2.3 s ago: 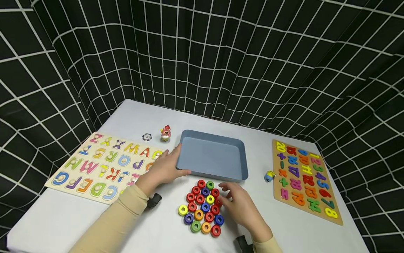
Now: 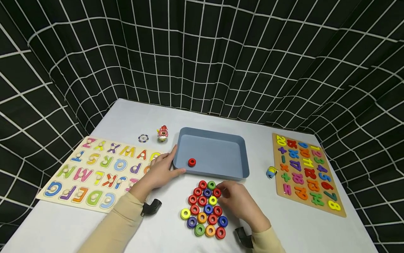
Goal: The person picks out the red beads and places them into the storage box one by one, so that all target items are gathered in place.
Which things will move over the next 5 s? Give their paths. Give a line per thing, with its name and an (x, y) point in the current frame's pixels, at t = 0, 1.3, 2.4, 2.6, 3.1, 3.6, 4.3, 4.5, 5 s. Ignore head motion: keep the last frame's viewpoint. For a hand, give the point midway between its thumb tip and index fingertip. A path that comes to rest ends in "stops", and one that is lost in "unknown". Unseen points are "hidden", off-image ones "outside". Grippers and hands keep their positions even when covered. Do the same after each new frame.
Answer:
red ring bead: (217, 193) (202, 163) stops
red ring bead: (203, 185) (203, 185) (203, 185) (202, 183) (203, 185) (202, 182) (209, 163) stops
right hand: (221, 195) (208, 163) (205, 183) (206, 183) (206, 184) (203, 183) (212, 162) (212, 161) (219, 183)

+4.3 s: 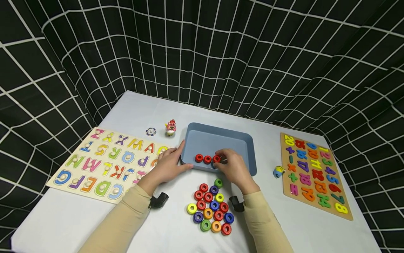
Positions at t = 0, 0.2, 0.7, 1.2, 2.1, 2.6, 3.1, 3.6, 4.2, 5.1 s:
red ring bead: (223, 207) (223, 207) (223, 207) (224, 207) (230, 166) (227, 165) stops
red ring bead: (227, 229) (227, 229) (227, 229) (227, 229) (227, 229) (227, 229) (227, 229) (226, 229) (227, 228) (235, 163)
right hand: (219, 160) (220, 158) (226, 181) (228, 209) (234, 168) (233, 163) (238, 190) (231, 234) (229, 231) (242, 162)

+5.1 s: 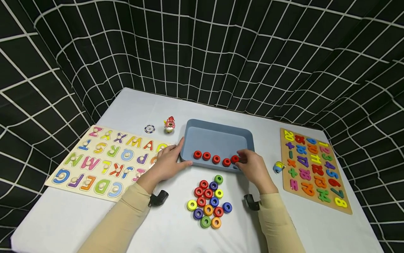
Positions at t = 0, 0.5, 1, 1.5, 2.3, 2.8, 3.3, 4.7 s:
red ring bead: (218, 212) (218, 212) (218, 212) (219, 211) (228, 161) (222, 153) stops
red ring bead: (208, 193) (208, 193) (208, 193) (208, 193) (208, 193) (208, 193) (208, 193) (217, 160)
right hand: (242, 158) (241, 170) (227, 215) (222, 213) (234, 162) (227, 150) (218, 166) (221, 163)

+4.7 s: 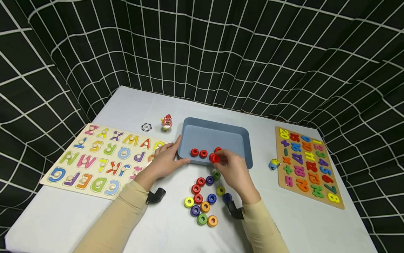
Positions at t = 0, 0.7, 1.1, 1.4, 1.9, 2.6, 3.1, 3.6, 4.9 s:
red ring bead: (214, 158) (206, 147) stops
red ring bead: (201, 182) (201, 182) (201, 182) (201, 182) (200, 182) (226, 151) (226, 146) stops
red ring bead: (196, 189) (196, 189) (196, 189) (196, 189) (196, 189) (196, 189) (196, 189) (196, 189) (197, 179)
right hand: (218, 161) (215, 144) (205, 159) (203, 178) (203, 183) (229, 152) (231, 146) (229, 146) (201, 179)

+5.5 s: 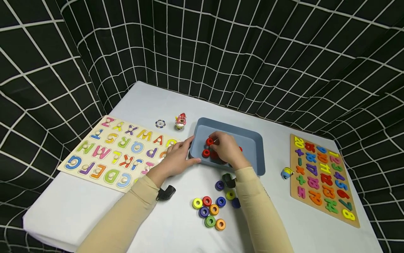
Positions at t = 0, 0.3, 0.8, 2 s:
red ring bead: (206, 201) (206, 201) (206, 201) (231, 154)
right hand: (214, 142) (217, 141) (213, 175) (233, 157)

